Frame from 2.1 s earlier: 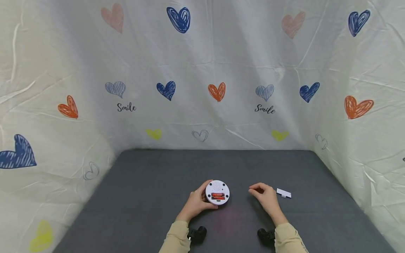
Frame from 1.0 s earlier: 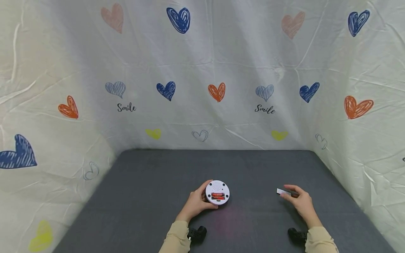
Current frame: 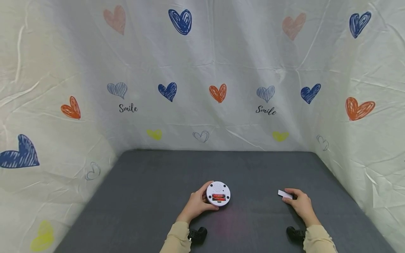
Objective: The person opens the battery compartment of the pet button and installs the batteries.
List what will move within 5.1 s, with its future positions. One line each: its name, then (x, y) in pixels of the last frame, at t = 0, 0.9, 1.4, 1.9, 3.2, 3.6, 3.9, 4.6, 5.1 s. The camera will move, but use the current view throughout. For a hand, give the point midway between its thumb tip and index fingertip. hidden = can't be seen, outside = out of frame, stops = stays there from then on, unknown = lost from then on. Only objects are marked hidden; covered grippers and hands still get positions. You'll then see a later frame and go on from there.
white rectangular battery cover: (285, 195) (235, 193) (221, 198) stops
right hand: (270, 193) (220, 191) (206, 196) (204, 197) (207, 195) stops

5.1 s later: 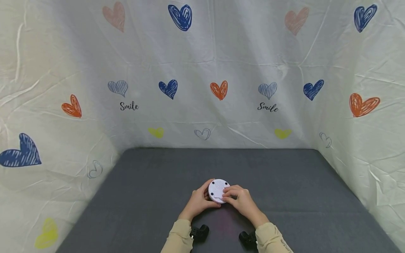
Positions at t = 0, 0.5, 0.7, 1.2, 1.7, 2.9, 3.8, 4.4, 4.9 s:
round white and green pet button: (219, 191) (219, 191) (219, 191) (220, 191) (220, 191) (223, 192) (229, 192) (223, 189) (221, 192)
white rectangular battery cover: (220, 195) (220, 196) (220, 196) (221, 196) (221, 196) (224, 198) (229, 197) hidden hidden
left hand: (206, 189) (206, 189) (206, 189) (206, 189) (206, 189) (207, 189) (211, 185) (204, 180) (206, 187)
right hand: (210, 195) (210, 195) (210, 195) (211, 188) (214, 190) (219, 189) (225, 182) (219, 184) (215, 189)

